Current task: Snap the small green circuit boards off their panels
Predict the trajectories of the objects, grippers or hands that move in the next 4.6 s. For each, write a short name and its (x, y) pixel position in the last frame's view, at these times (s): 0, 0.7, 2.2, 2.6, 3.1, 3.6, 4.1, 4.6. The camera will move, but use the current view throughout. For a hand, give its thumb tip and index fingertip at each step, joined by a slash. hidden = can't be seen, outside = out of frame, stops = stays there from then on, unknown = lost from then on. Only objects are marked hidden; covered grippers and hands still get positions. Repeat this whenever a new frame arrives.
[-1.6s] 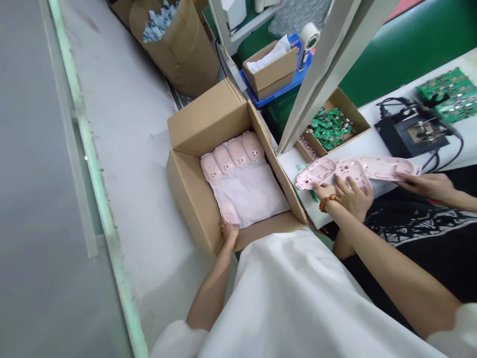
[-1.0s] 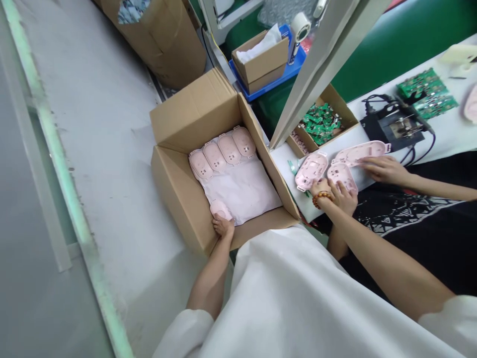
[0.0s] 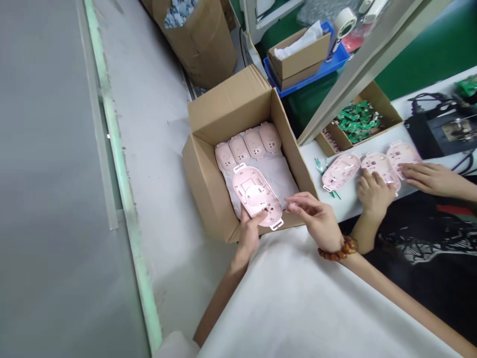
pink plastic shell: (257, 196) (273, 197) (281, 201) (286, 203) (282, 202) (315, 181) (361, 163) (347, 170)
left hand: (267, 210)/(253, 194) (288, 223)/(273, 199) (292, 227)/(274, 200) (295, 231)/(276, 205) (283, 224)/(273, 200) (314, 200)/(302, 181) (359, 183)/(335, 166) (336, 187)/(329, 168)
right hand: (288, 205)/(286, 201) (286, 214)/(282, 213) (283, 225)/(290, 216) (284, 228)/(290, 220) (331, 193)/(322, 199) unknown

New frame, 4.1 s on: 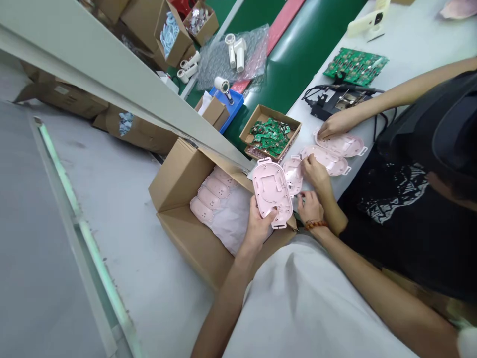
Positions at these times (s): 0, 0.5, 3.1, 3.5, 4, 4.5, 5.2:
pink plastic shell: (272, 193) (278, 193) (282, 185) (284, 190) stops
pink plastic shell: (224, 176) (224, 176) (223, 178) (222, 175) (206, 194) (236, 257) (248, 252)
left hand: (281, 209)/(266, 195) (283, 208)/(270, 193) (232, 193)/(227, 178) (230, 184)/(232, 172) (196, 197)/(195, 193) (224, 245)/(226, 238) (233, 243)/(230, 234)
right hand: (296, 195)/(297, 199) (284, 203)/(284, 205) (286, 194)/(283, 194) (258, 159)/(260, 158) unknown

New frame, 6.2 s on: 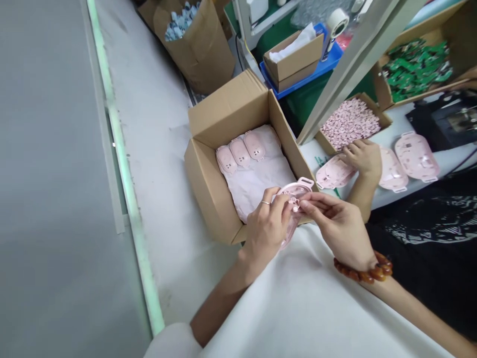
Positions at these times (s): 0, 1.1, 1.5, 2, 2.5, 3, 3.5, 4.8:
pink plastic shell: (291, 207) (294, 221) (291, 220) (291, 217) (292, 218) (292, 218) (291, 219) (296, 226)
left hand: (291, 206)/(291, 201) (298, 216)/(296, 213) (292, 212)/(292, 209) (292, 209)/(292, 207) (292, 209)/(292, 207) (294, 212)/(294, 208) (294, 212)/(295, 209) (287, 217)/(279, 194)
right hand: (299, 204)/(299, 202) (302, 211)/(302, 215) (296, 214)/(294, 206) (299, 215)/(294, 208) (302, 212)/(295, 205) (305, 216)/(296, 209) (300, 216)/(300, 210) (295, 213)/(295, 213)

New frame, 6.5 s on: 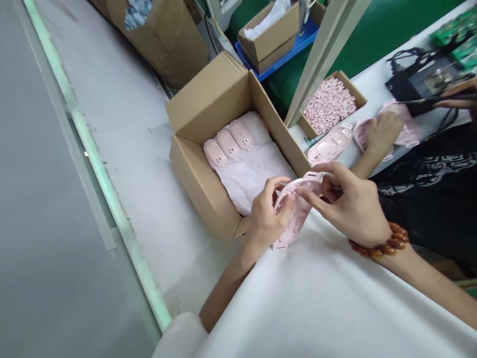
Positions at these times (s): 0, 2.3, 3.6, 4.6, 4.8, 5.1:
pink plastic shell: (297, 209) (327, 146) (321, 115) stops
pink plastic shell: (241, 134) (241, 134) (247, 128) (291, 207) (296, 211) (296, 213)
small pink button piece: hidden hidden hidden (308, 180) (287, 190) (294, 196)
left hand: (291, 195)/(292, 185) (245, 146)/(241, 133) (247, 139)/(251, 122) (295, 199)/(283, 181) (296, 196)/(288, 181) (304, 205)/(289, 184)
right hand: (304, 188)/(311, 175) (323, 156)/(326, 156) (352, 128)/(354, 128) (310, 179)/(309, 169) (292, 193)/(295, 185) (298, 196)/(299, 191)

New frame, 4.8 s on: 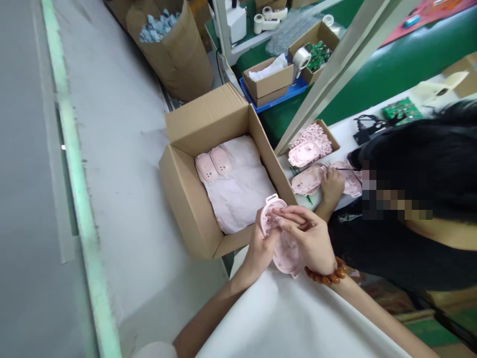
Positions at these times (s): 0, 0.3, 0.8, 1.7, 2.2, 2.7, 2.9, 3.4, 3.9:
pink plastic shell: (281, 237) (281, 239) (277, 237) (284, 245) (287, 247) (286, 249) (285, 251) (290, 256) (290, 253)
small pink button piece: (274, 216) (281, 223) (284, 230) (282, 222) hidden hidden hidden hidden hidden
left hand: (282, 222)/(276, 207) (288, 231)/(277, 209) (284, 237)/(275, 210) (282, 224)/(285, 220) (287, 227)/(290, 222) (287, 232)/(290, 228) (287, 233)/(287, 231) (292, 238)/(290, 238) (289, 230)/(289, 229)
right hand: (279, 219)/(282, 211) (285, 223)/(285, 218) (283, 235)/(293, 225) (287, 224)/(294, 223) (299, 225)/(305, 228) (295, 226)/(294, 212) (294, 228)/(294, 216) (301, 231)/(296, 223) (300, 224)/(295, 217)

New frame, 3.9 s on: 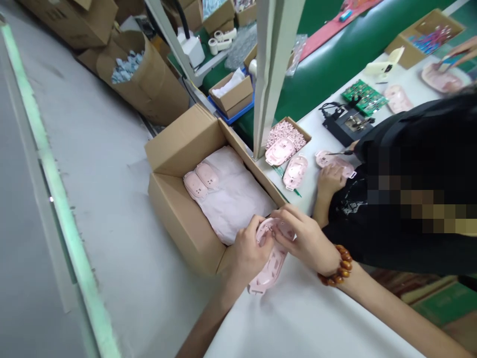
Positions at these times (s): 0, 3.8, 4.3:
pink plastic shell: (269, 256) (301, 134) (299, 137)
left hand: (269, 232)/(269, 231) (226, 207)/(225, 209) (212, 192)/(206, 187)
right hand: (275, 225)/(269, 220) (293, 133)/(298, 127) unknown

